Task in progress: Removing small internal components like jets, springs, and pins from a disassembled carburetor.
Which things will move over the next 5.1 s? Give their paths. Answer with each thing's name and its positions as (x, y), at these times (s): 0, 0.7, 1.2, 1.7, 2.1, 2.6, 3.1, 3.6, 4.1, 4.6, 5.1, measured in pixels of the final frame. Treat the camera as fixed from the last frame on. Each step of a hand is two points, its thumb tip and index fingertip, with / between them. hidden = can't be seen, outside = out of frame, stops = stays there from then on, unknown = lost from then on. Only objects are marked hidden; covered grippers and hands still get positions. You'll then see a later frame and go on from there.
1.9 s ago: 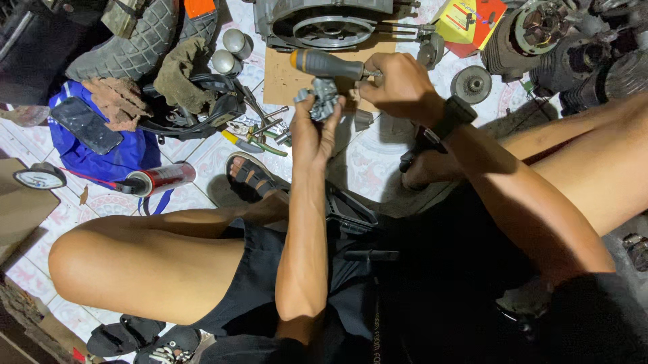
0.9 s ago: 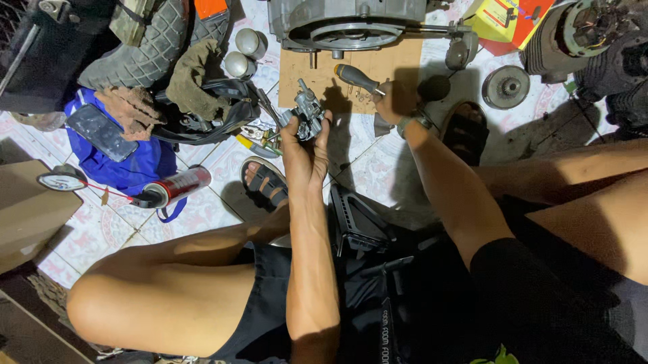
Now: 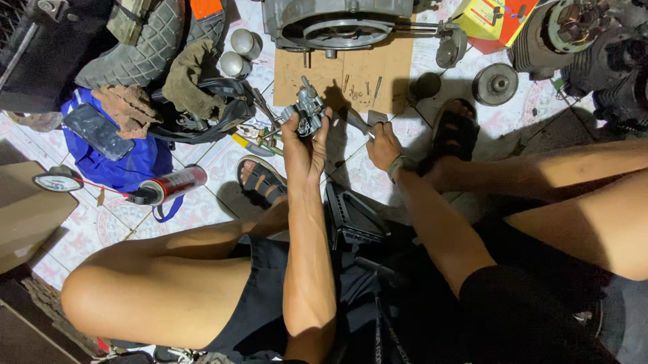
grey metal carburetor body: (307, 107) (320, 104) (326, 98) (320, 93) (315, 94) (312, 94) (307, 96) stops
left hand: (298, 119)/(306, 116) (312, 115)/(314, 115) (315, 111)/(307, 108) (297, 111)/(300, 106) (295, 111)/(286, 104) (293, 115)/(280, 107) (276, 121)/(271, 112) (281, 124)/(268, 111) (287, 126)/(274, 111) (287, 125)/(274, 112) (282, 123)/(269, 111)
right hand: (368, 142)/(371, 131) (393, 95)/(387, 94) (329, 137)/(329, 124) (326, 137)/(326, 129) (332, 137)/(330, 130) (329, 139)/(330, 136) (336, 145)/(341, 139) (326, 157)/(327, 131) (331, 147)/(332, 133) (332, 145)/(331, 133) (326, 146)/(329, 130)

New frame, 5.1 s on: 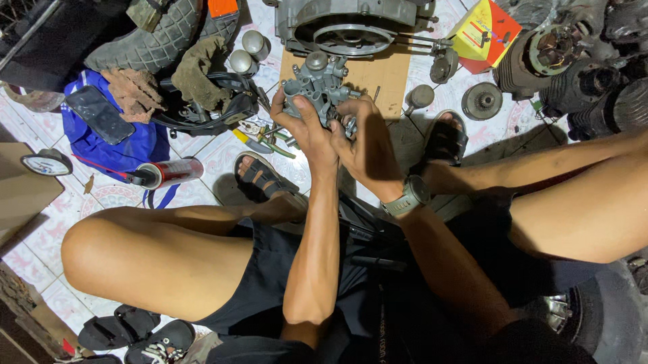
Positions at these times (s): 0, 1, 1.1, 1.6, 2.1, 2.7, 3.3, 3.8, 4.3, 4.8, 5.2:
grey metal carburetor body: (319, 86) (320, 87) (320, 87) (319, 86) (320, 87) (320, 88) (280, 88) (277, 89) (283, 91) (284, 91) (290, 93)
small coil spring: hidden hidden hidden (351, 112) (361, 112) (385, 99) (401, 90) hidden hidden hidden (374, 94)
small metal linkage lever: hidden hidden hidden hidden hidden (359, 129) (386, 91) (365, 90) (359, 97) stops
left hand: (296, 104)/(283, 95) (302, 105)/(285, 97) (305, 101)/(289, 94) (294, 108)/(283, 98) (303, 109)/(283, 99) (323, 118)/(284, 96) (287, 117)/(255, 103) (282, 119)/(251, 106) (287, 118)/(253, 101) (286, 119)/(258, 99) (292, 123)/(264, 104)
right hand: (336, 126)/(340, 112) (341, 123)/(338, 111) (340, 122)/(336, 110) (357, 119)/(350, 103) (363, 118)/(356, 105) (350, 132)/(362, 130) (387, 101)/(393, 92) (361, 95)/(367, 90) (357, 101)/(362, 91) (375, 78)/(379, 74) (363, 95)/(374, 84)

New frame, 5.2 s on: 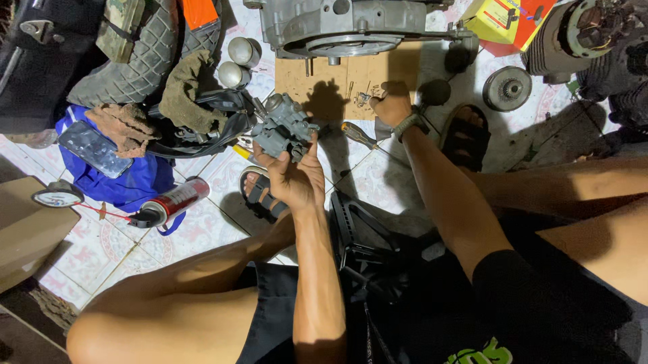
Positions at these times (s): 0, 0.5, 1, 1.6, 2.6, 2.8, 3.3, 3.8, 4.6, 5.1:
grey metal carburetor body: (283, 126) (299, 127) (305, 127) (306, 132) (269, 146) (272, 142) (279, 141) (288, 141) (315, 124) (328, 99)
grey throttle slide with needle: hidden hidden hidden hidden (363, 109) (357, 112) stops
left hand: (289, 161)/(256, 142) (269, 148)/(270, 126) (271, 144)/(269, 133) (274, 150)/(272, 135) (230, 164)/(245, 142) (237, 156)/(250, 139) (245, 149)/(256, 134) (251, 151)/(261, 135) (297, 116)/(285, 119) (319, 93)/(304, 96)
right hand: (368, 97)/(380, 83) (381, 100)/(379, 103) (334, 162)/(328, 163) (331, 163)/(328, 162) (370, 119)/(369, 124) (359, 120)/(359, 121) (352, 119)/(350, 123) (371, 113)/(371, 125) (385, 116)/(379, 122) (462, 82)/(454, 85)

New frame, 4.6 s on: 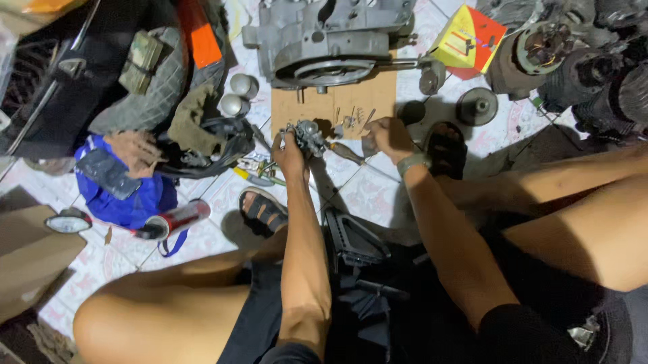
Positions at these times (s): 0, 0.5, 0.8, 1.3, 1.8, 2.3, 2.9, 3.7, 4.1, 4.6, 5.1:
grey metal carburetor body: (307, 139) (318, 118) (317, 118) (313, 120) (322, 113) (320, 115) stops
left hand: (290, 132)/(280, 137) (309, 113)/(298, 119) (305, 112)/(295, 118) (296, 127)/(287, 130) (320, 121)/(316, 119) (321, 91)/(307, 83) (317, 48)/(310, 40) (311, 31)/(299, 5) stops
right hand: (368, 128)/(363, 135) (434, 96)/(428, 100) (462, 70)/(474, 70) (485, 47)/(490, 35) (491, 41)/(494, 40) (415, 70)/(420, 63) (356, 80)/(360, 76) (348, 54)/(350, 52) stops

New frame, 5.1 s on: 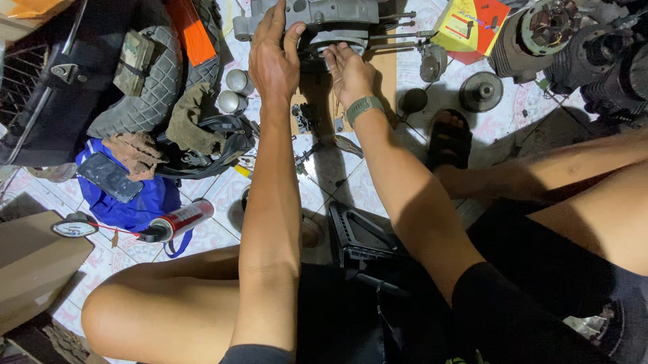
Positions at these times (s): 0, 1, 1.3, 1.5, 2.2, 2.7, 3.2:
screwdriver with grey and orange handle: (351, 148) (351, 148) (351, 148) (351, 143) (350, 137) (342, 139) (346, 130)
left hand: (300, 19)/outside (303, 23)/outside (306, 23)/outside (308, 29)/outside (275, 75)/(265, 74) (356, 78)/(355, 78) (350, 68)/(357, 67)
right hand: (339, 44)/(337, 42) (346, 45)/(340, 45) (351, 83)/(341, 83) (344, 142)/(354, 149) (353, 150)/(354, 137) (350, 128)/(344, 118) (347, 130)/(357, 107)

